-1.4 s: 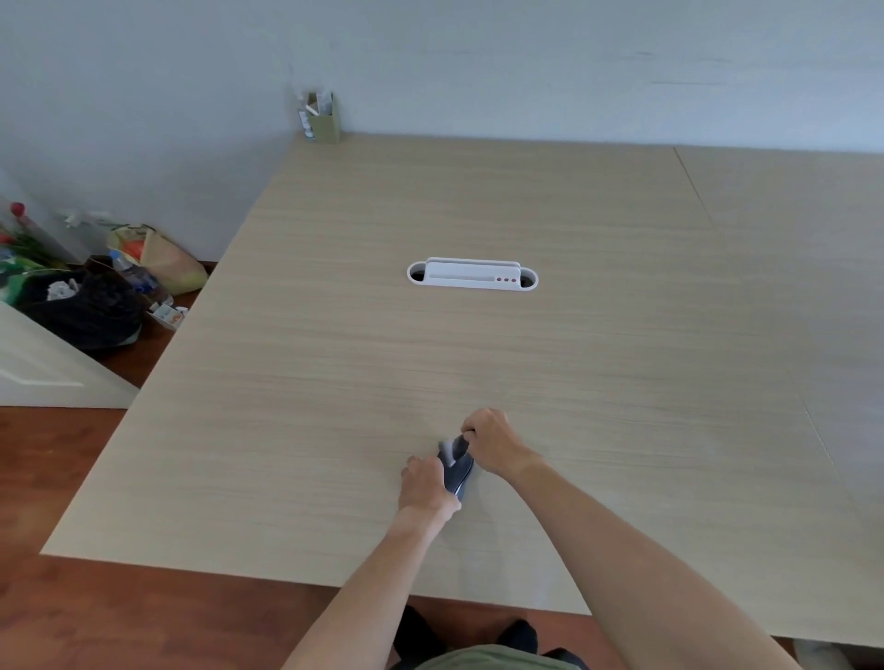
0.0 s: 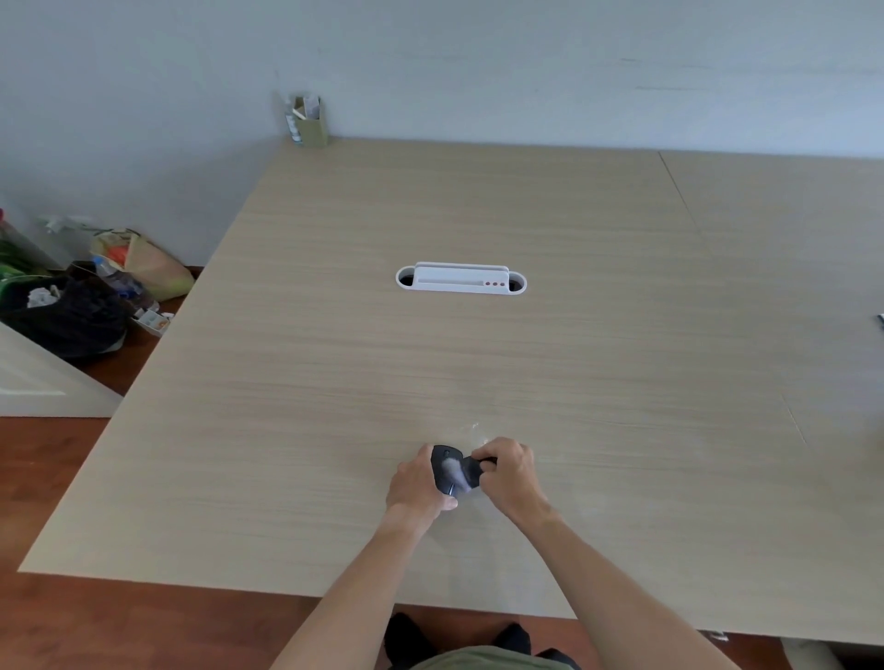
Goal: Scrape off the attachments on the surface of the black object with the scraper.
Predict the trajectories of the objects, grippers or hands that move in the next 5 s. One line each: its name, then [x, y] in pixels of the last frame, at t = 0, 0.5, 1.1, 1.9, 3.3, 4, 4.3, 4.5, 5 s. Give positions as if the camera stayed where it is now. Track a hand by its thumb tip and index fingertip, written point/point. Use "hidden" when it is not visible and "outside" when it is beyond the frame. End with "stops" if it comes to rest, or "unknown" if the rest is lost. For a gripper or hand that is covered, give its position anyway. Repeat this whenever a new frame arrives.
black-handled scraper: [472, 470] [470, 440] [465, 457] [458, 457] [460, 434] [474, 471] [472, 480] [479, 474] [484, 465]
left hand: [458, 504]/[439, 454] [459, 504]/[433, 455] [460, 498]/[436, 453] [459, 498]/[434, 458] [460, 498]/[423, 452] [456, 501]/[426, 458] [433, 508]/[447, 435] [430, 496]/[459, 446] [426, 485]/[458, 446]
right hand: [497, 475]/[477, 474] [483, 444]/[483, 451] [468, 464]/[452, 463] [463, 465]/[446, 457] [477, 422]/[476, 429] [498, 475]/[483, 471] [494, 481]/[482, 476] [502, 479]/[487, 474] [505, 474]/[495, 473]

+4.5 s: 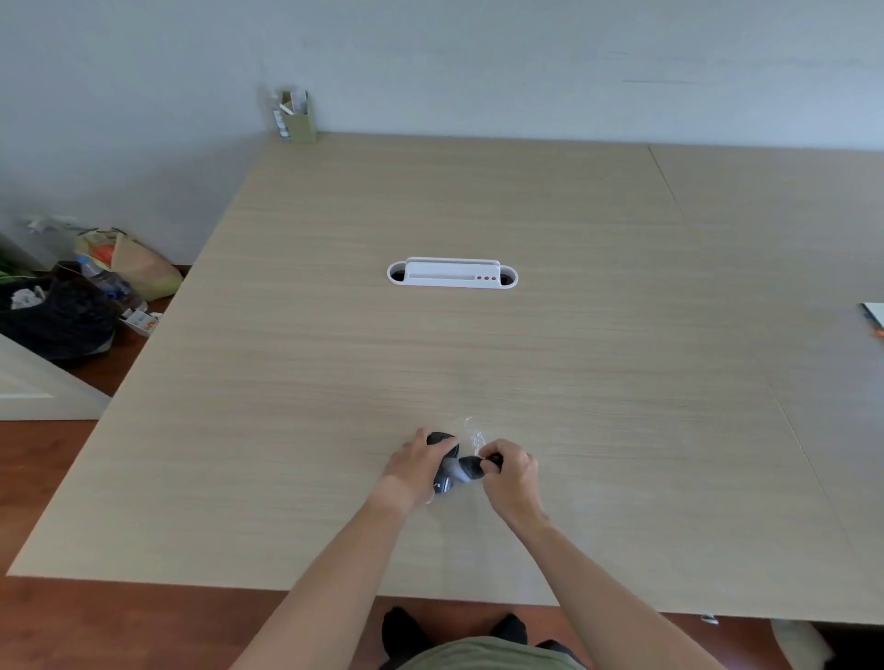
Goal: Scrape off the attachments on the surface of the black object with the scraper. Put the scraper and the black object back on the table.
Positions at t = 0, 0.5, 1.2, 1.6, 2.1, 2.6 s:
black-handled scraper: [472, 467] [477, 458] [473, 463] [482, 458] [498, 465] [497, 462]
left hand: [424, 489]/[453, 440] [420, 479]/[451, 440] [457, 488]/[427, 443] [458, 483]/[430, 443] [455, 475]/[441, 434] [462, 485]/[442, 440]
right hand: [495, 472]/[480, 466] [498, 466]/[488, 465] [490, 463]/[478, 461] [504, 465]/[493, 469] [520, 508]/[500, 501] [522, 510]/[504, 504]

